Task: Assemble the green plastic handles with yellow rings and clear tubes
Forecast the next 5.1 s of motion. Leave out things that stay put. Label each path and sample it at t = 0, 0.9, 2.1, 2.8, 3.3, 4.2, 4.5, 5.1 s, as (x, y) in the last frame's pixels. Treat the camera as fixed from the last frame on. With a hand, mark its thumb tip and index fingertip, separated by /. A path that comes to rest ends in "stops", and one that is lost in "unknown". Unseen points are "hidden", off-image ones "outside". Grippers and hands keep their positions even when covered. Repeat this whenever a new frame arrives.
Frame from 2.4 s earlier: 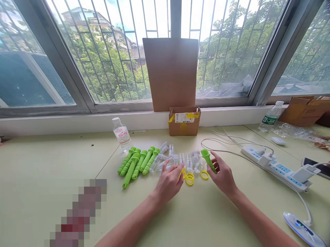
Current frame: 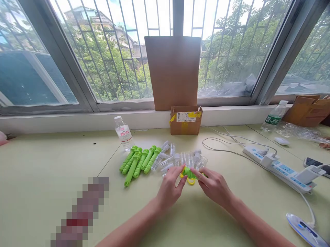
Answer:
green plastic handle: (193, 174) (198, 182) (197, 183) (197, 182) (192, 180) (187, 178) stops
yellow plastic ring: (183, 172) (188, 176) (188, 175) (192, 170) (196, 164) (201, 170) stops
left hand: (185, 177)/(187, 167) (187, 182)/(194, 169) (189, 184)/(189, 178) (189, 183)/(190, 172) (201, 196)/(200, 176) (186, 182)/(189, 176) stops
right hand: (203, 177)/(191, 171) (198, 184)/(192, 169) (198, 184)/(191, 171) (194, 185)/(194, 171) (188, 178)/(193, 169) (201, 173)/(199, 171) (201, 172)/(197, 168) (201, 173)/(194, 166)

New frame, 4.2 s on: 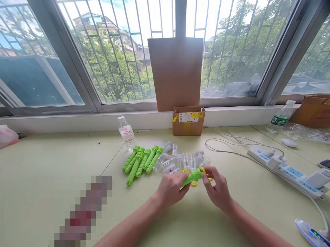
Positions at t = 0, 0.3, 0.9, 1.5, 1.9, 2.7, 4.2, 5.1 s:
left hand: (188, 183)/(191, 176) (187, 182)/(190, 175) (186, 182)/(190, 174) (185, 182)/(190, 173) (186, 182)/(189, 174) (186, 182)/(190, 173) (196, 183)/(195, 182) (195, 182)/(195, 184)
right hand: (203, 174)/(202, 172) (204, 173)/(199, 169) (204, 174)/(197, 166) (202, 175)/(199, 165) (198, 177)/(195, 166) (199, 177)/(198, 169) (198, 174)/(202, 174) (197, 179)/(203, 176)

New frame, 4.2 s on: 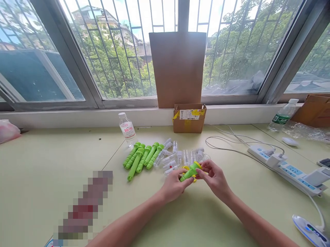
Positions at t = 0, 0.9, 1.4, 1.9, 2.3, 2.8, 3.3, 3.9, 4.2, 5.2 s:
left hand: (196, 178)/(195, 178) (195, 178)/(195, 179) (193, 178)/(190, 178) (191, 173)/(186, 186) (195, 179)/(191, 185) (192, 178)/(192, 184) (193, 175)/(188, 174) (190, 170)/(189, 181) (188, 168)/(189, 181) (193, 175)/(186, 178)

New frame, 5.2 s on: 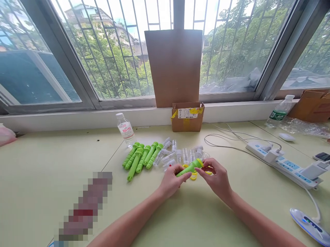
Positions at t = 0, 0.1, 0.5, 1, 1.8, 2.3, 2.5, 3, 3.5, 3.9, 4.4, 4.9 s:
left hand: (192, 173)/(186, 177) (191, 172)/(186, 177) (189, 170)/(186, 177) (185, 165)/(186, 180) (193, 174)/(190, 183) (190, 170)/(193, 182) (190, 170)/(192, 181) (193, 173)/(187, 176) (194, 176)/(190, 177) (195, 177)/(190, 179) (190, 172)/(188, 180) (189, 169)/(191, 182)

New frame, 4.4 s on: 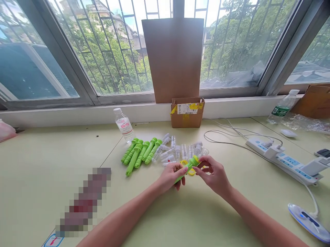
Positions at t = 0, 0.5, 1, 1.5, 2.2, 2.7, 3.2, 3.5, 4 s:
left hand: (188, 168)/(186, 175) (187, 164)/(190, 177) (191, 171)/(183, 169) (190, 168)/(184, 172) (188, 163)/(188, 175) (184, 160)/(186, 173) (189, 167)/(181, 169) (189, 164)/(186, 172) (186, 163)/(186, 173)

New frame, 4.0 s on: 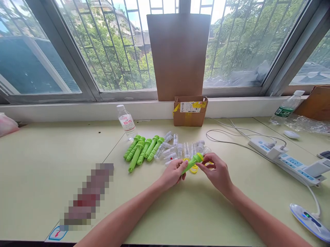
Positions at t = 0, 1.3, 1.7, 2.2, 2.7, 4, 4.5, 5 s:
left hand: (189, 161)/(188, 171) (190, 162)/(190, 177) (190, 162)/(190, 178) (185, 158)/(182, 164) (190, 169)/(186, 165) (191, 163)/(184, 166) (193, 169)/(188, 165) (193, 169)/(188, 167)

